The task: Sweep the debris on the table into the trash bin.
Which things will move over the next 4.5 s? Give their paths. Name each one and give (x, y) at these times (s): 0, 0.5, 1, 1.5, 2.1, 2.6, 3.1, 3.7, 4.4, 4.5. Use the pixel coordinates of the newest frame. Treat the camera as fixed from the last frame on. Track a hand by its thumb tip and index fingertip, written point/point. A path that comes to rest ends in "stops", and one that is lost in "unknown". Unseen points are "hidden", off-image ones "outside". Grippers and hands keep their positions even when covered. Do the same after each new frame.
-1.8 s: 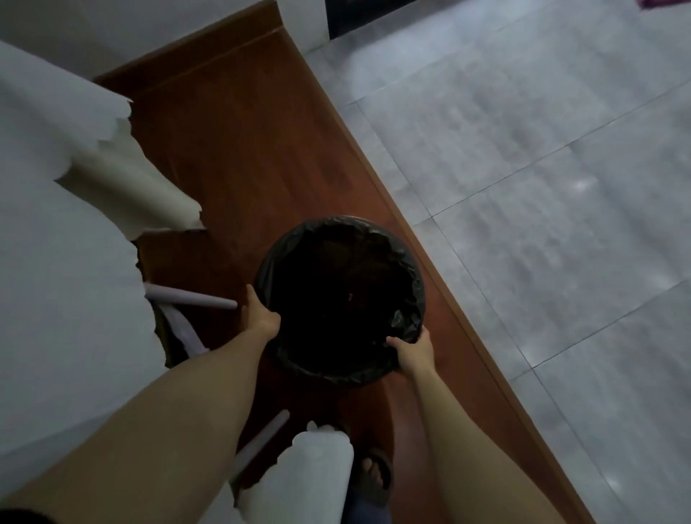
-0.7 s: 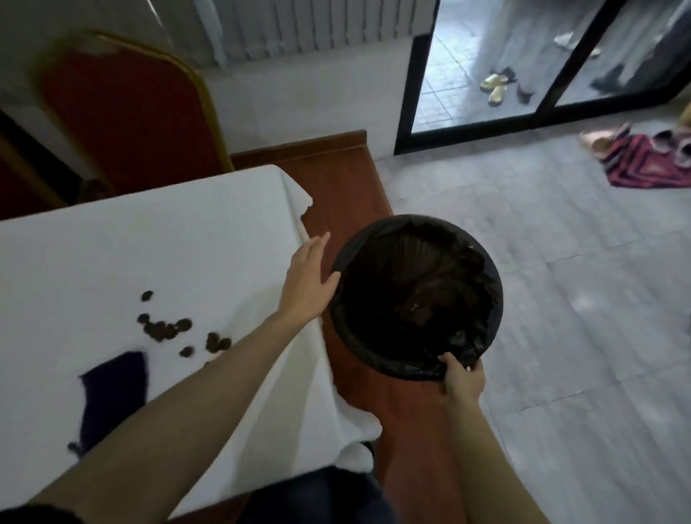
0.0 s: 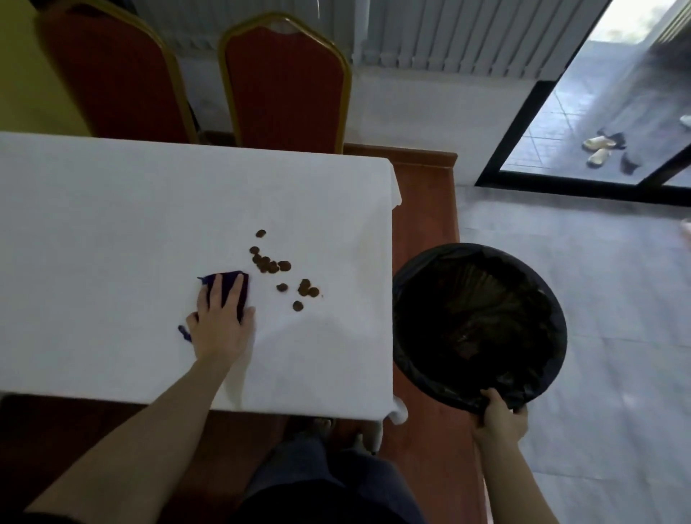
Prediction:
black lined trash bin: (478, 327) (467, 330) (460, 340) (450, 348) (456, 344) (446, 335) (439, 334) (435, 339) stops
purple cloth: (221, 301) (241, 301) (329, 299) (394, 310) (321, 259) (237, 222) (268, 251) (349, 292) (403, 307) (397, 302)
small cluster of brown debris: (302, 291) (302, 291) (361, 297) hidden hidden hidden hidden hidden hidden hidden
larger cluster of brown debris: (267, 261) (267, 261) (267, 261) (267, 261) (267, 261) (267, 261) (290, 277) (372, 318) hidden hidden
left hand: (249, 308)/(235, 279) (258, 301)/(251, 279) (345, 305)/(343, 279) (410, 318)/(415, 296) (331, 260)/(336, 237) (247, 221)/(249, 206) (275, 252)/(280, 236) (360, 302)/(365, 280) (411, 308)/(417, 290) (403, 301)/(411, 282)
right hand: (479, 390)/(500, 389) (468, 396)/(486, 389) (470, 406)/(487, 401) (461, 416)/(482, 411) (467, 413)/(482, 405) (449, 400)/(466, 389) (437, 400)/(455, 390) (439, 407)/(460, 401) (446, 408)/(465, 397) (447, 409)/(465, 399)

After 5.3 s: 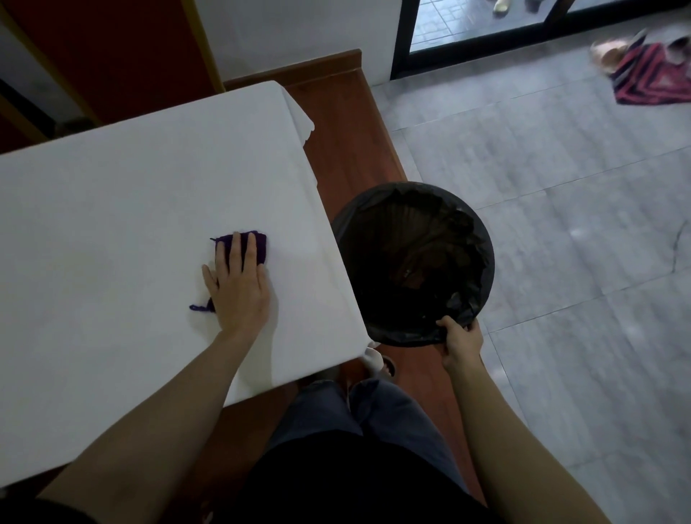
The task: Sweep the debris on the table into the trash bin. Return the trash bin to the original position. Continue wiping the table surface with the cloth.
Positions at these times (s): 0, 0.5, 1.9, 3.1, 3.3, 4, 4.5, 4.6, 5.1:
black lined trash bin: (412, 264) (440, 262) (398, 276) stops
purple cloth: (238, 267) (237, 273) (237, 273) (237, 273) (235, 265) (312, 279) (254, 311) (285, 273) (151, 283)
left hand: (257, 267)/(248, 240) (388, 224)/(381, 188) (366, 255)/(354, 243) (145, 285)/(144, 261) (118, 324)/(114, 296) (122, 337)/(113, 308) (69, 313)/(56, 290) stops
right hand: (435, 323)/(452, 311) (467, 325)/(478, 313) (420, 307)/(435, 305) (231, 268)/(249, 225) (210, 282)/(228, 245) (299, 298)/(305, 264) (255, 341)/(240, 304) (278, 295)/(272, 260) (163, 307)/(139, 280)

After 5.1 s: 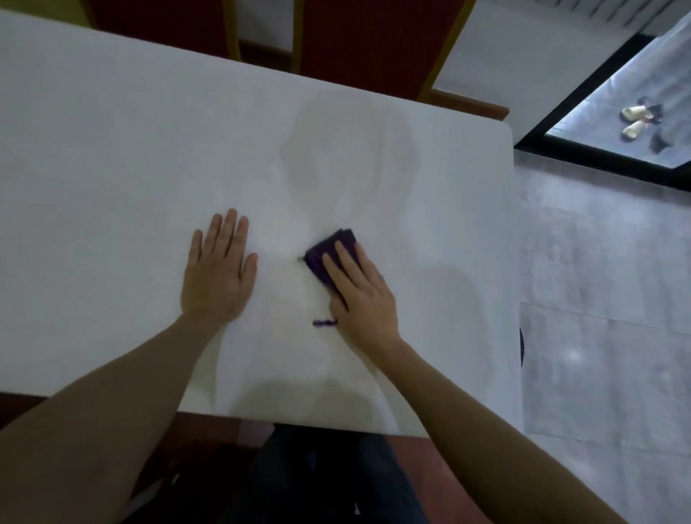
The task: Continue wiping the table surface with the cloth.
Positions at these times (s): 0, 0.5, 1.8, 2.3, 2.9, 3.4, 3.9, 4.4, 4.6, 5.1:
purple cloth: (337, 265) (425, 176) (309, 203) (302, 112) (343, 193) (229, 299) (227, 239) (252, 288) (216, 238) (70, 301)
left hand: (250, 254)/(238, 220) (250, 253)/(238, 218) (250, 250)/(238, 217) (221, 248)/(209, 215) (155, 257)/(142, 225) (147, 259)/(142, 225) (83, 306)/(69, 269) (53, 297)/(47, 262) outside outside
right hand: (341, 295)/(333, 258) (414, 189)/(423, 159) (326, 227)/(302, 201) (299, 126)/(297, 96) (340, 211)/(344, 178) (236, 340)/(225, 293) (222, 259)/(223, 221) (255, 315)/(251, 274) (211, 256)/(219, 221) (74, 342)/(63, 294)

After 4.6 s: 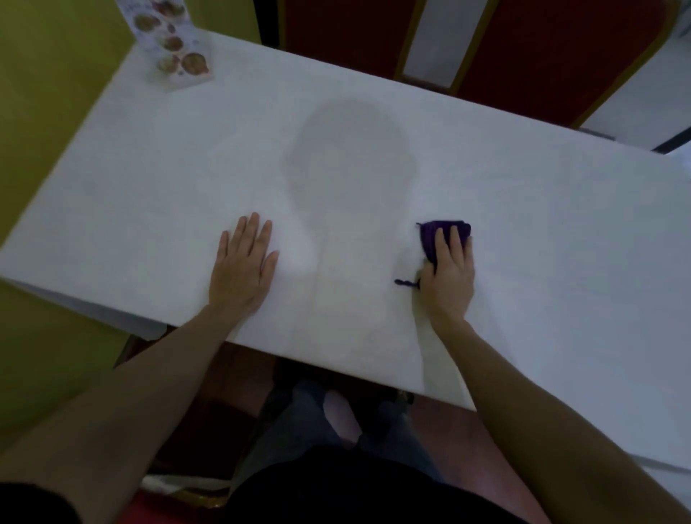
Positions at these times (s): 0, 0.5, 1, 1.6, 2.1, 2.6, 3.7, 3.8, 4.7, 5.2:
purple cloth: (444, 248) (325, 289) (394, 210) (410, 220) (329, 151) (424, 124) (323, 106) (313, 127) (204, 149) (288, 125)
left hand: (271, 253)/(264, 224) (246, 227)/(247, 199) (247, 229)/(247, 200) (272, 173)/(271, 145) (272, 171)/(270, 144) (274, 172)/(273, 145) (273, 172)/(271, 148) (273, 172)/(271, 148) (126, 203)/(114, 177) (114, 201)/(103, 175)
right hand: (431, 263)/(439, 234) (322, 322)/(321, 282) (376, 217)/(391, 194) (401, 229)/(410, 208) (322, 165)/(327, 144) (413, 124)/(429, 108) (320, 117)/(320, 97) (314, 141)/(310, 120) (209, 172)/(201, 148) (276, 132)/(287, 111)

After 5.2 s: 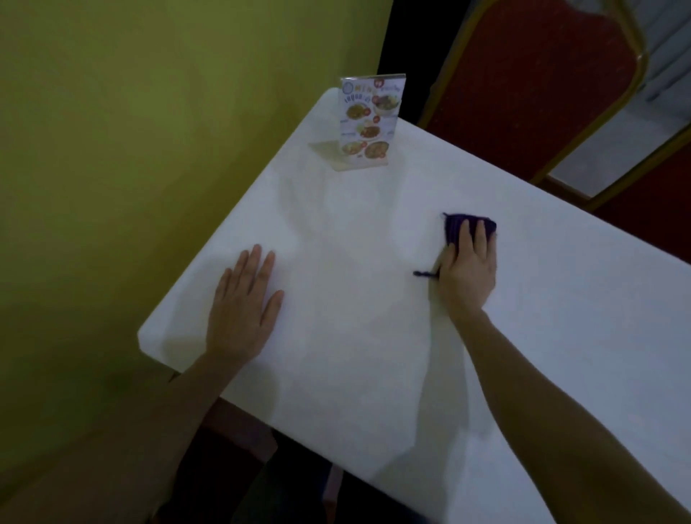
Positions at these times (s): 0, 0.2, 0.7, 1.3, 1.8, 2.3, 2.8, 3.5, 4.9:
purple cloth: (469, 241) (382, 198) (329, 291) (265, 303) (448, 337) (237, 311) (320, 277) (392, 366) (401, 389)
left hand: (276, 290)/(267, 255) (222, 304)/(208, 270) (222, 308)/(209, 271) (203, 327)/(199, 290) (208, 342)/(202, 302) (174, 347)/(161, 311) (173, 344)/(163, 310) (216, 341)/(205, 299) (391, 354)/(388, 343)
right hand: (455, 246)/(467, 224) (369, 204)/(380, 181) (338, 316)/(328, 286) (257, 343)/(264, 298) (435, 354)/(444, 323) (244, 342)/(229, 307) (320, 297)/(311, 269) (402, 398)/(387, 357) (404, 422)/(431, 408)

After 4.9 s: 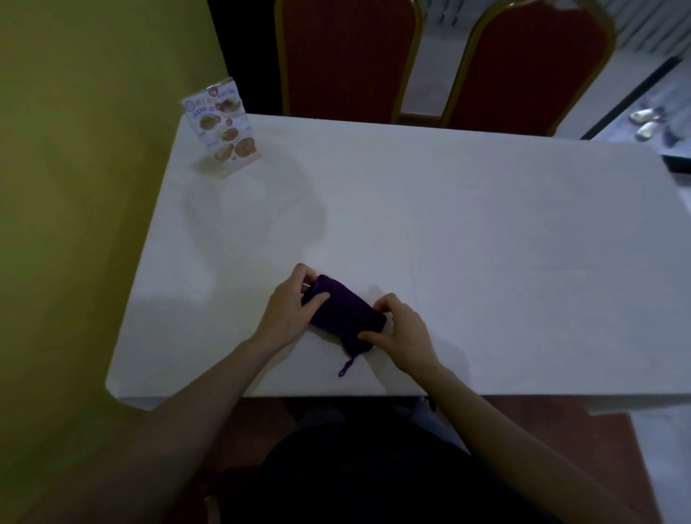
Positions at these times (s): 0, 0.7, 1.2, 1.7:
purple cloth: (344, 313) (616, 323) outside outside
left hand: (325, 291)/(318, 285) (594, 316)/(584, 300) (678, 337)/(671, 322) (677, 364)/(671, 339)
right hand: (358, 336)/(373, 316) (651, 318)/(652, 311) outside outside

